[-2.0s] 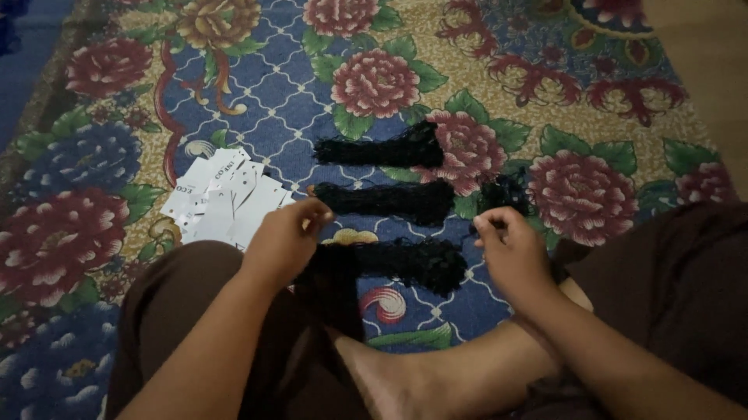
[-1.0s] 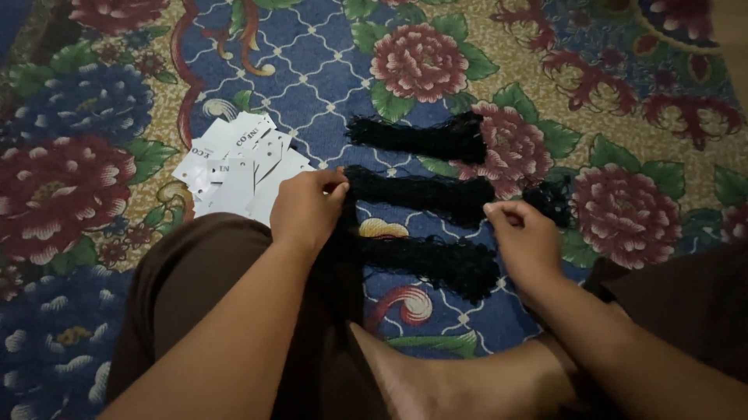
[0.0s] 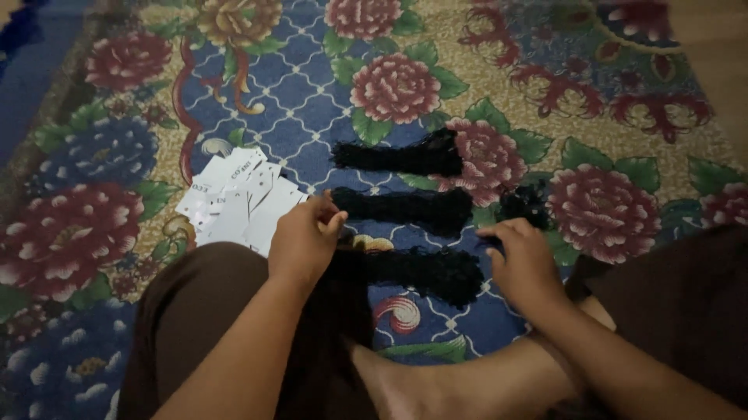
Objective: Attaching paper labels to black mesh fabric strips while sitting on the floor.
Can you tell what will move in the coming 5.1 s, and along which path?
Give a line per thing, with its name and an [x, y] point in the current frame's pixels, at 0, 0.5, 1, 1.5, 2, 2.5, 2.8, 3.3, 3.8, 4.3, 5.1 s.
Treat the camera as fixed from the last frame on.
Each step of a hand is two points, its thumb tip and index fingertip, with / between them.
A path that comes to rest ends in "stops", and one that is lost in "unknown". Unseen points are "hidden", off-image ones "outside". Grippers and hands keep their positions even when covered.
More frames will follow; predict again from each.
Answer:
thin black string loop: hidden hidden [503, 217] [493, 228] [488, 228] [486, 231] [464, 240] [454, 243] [472, 233] stops
left hand: [342, 218]/[337, 220] [354, 229]/[349, 229] [361, 239]/[358, 237] [360, 243]/[358, 239] [361, 245]/[359, 241] [360, 247]/[357, 243] [368, 240]/[363, 238] [463, 261]/[471, 232] [469, 238]/[470, 235] [467, 227]/[466, 223] [465, 239]/[467, 230]
right hand: [491, 256]/[481, 237] [488, 249]/[483, 240] [522, 227]/[513, 213] [501, 230]/[510, 217] [499, 226]/[505, 214] [493, 236]/[488, 222] [468, 245]/[462, 236] [461, 245]/[463, 238] [470, 228]/[474, 221] [470, 228]/[472, 217] [472, 231]/[473, 228]

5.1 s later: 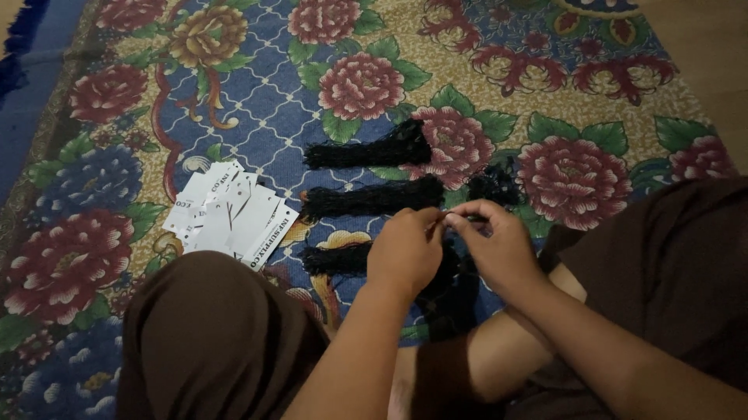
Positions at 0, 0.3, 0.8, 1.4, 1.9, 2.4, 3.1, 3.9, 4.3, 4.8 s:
thin black string loop: [445, 220] [457, 214] [479, 216] [462, 228] [464, 228] [465, 222] [424, 216] [429, 243] [424, 235] [395, 222]
left hand: [435, 228]/[440, 220] [435, 217]/[441, 214] [478, 205]/[483, 209] [446, 245]/[452, 251] [443, 239]/[444, 247] [435, 229]/[434, 251] [354, 226]/[356, 236] [424, 252]/[432, 249] [383, 241]/[389, 240] [321, 223]/[329, 228]
right hand: [448, 220]/[449, 217] [481, 200]/[481, 202] [467, 225]/[456, 215] [493, 200]/[490, 201] [498, 204]/[497, 204] [501, 199]/[499, 197] [493, 199]/[496, 199] [437, 241]/[436, 237] [464, 227]/[462, 227] [466, 220]/[467, 220]

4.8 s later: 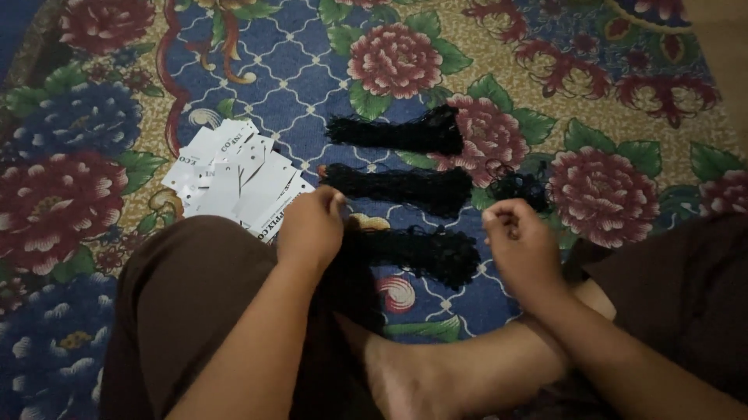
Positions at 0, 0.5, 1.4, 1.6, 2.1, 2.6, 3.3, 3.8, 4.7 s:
thin black string loop: [414, 209] [399, 191] hidden hidden hidden hidden hidden hidden hidden
thin black string loop: hidden hidden hidden hidden hidden [499, 192] [463, 208] [463, 212] [466, 215]
left hand: [335, 199]/[340, 205] [329, 186]/[328, 186] [333, 186]/[320, 190] [339, 196]/[329, 196] [344, 204]/[335, 204] [349, 206]/[341, 206] [415, 231]/[408, 208] [458, 229]/[469, 209] [458, 227]/[465, 218]
right hand: [488, 216]/[487, 216] [467, 197]/[469, 198] [486, 240]/[485, 224] [492, 234]/[487, 211] [487, 233]/[484, 223] [509, 192]/[505, 184] [481, 211]/[471, 204] [475, 213]/[475, 206] [474, 218]/[476, 214]

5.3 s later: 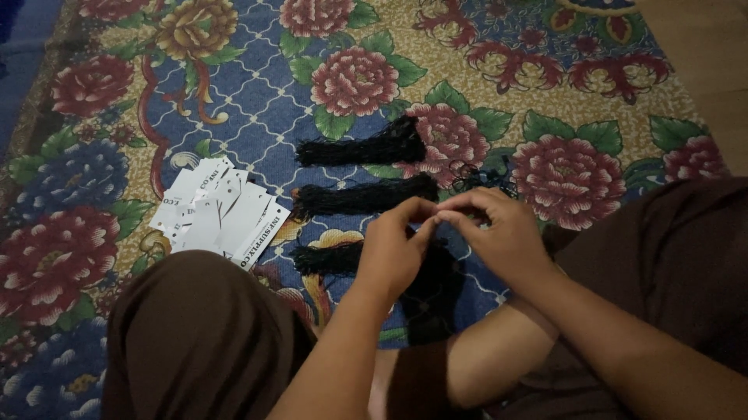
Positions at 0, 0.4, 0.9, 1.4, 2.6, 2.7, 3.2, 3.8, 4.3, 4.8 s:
thin black string loop: [437, 213] [440, 202] [443, 197] [431, 187] [434, 217] [431, 216] [411, 205] [437, 223] [424, 245] [422, 244]
left hand: [435, 225]/[440, 215] [435, 210]/[440, 208] [400, 198]/[414, 198] [365, 191]/[376, 192] [430, 223]/[432, 229] [426, 222]/[428, 225] [346, 224]/[348, 225] [385, 243]/[379, 210] [420, 261]/[417, 249] [418, 255]/[418, 253]
right hand: [442, 214]/[443, 210] [448, 219]/[439, 205] [491, 213]/[484, 188] [498, 206]/[503, 172] [439, 214]/[440, 215] [441, 212]/[442, 214] [480, 187]/[478, 192] [447, 221]/[445, 218] [432, 241]/[431, 238] [431, 250]/[430, 245]

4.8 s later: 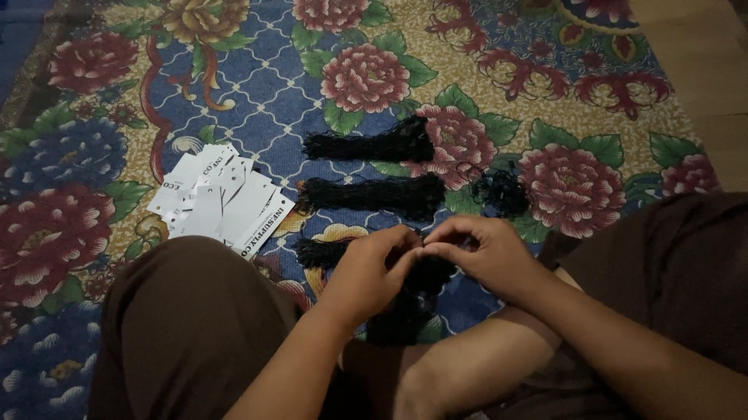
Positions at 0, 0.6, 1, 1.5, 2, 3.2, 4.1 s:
thin black string loop: [422, 245] [412, 224] [399, 207] [393, 204] [390, 209] [379, 206] [378, 207]
left hand: [419, 256]/[418, 254] [380, 237]/[377, 236] [333, 216]/[331, 218] [314, 209]/[314, 213] [315, 210]/[313, 215] [304, 208]/[305, 212] [307, 208]/[305, 207]
right hand: [430, 251]/[429, 247] [450, 222]/[450, 217] [468, 208]/[464, 205] [475, 202]/[471, 200] [470, 211]/[467, 206] [456, 211]/[455, 211] [453, 217]/[460, 213]

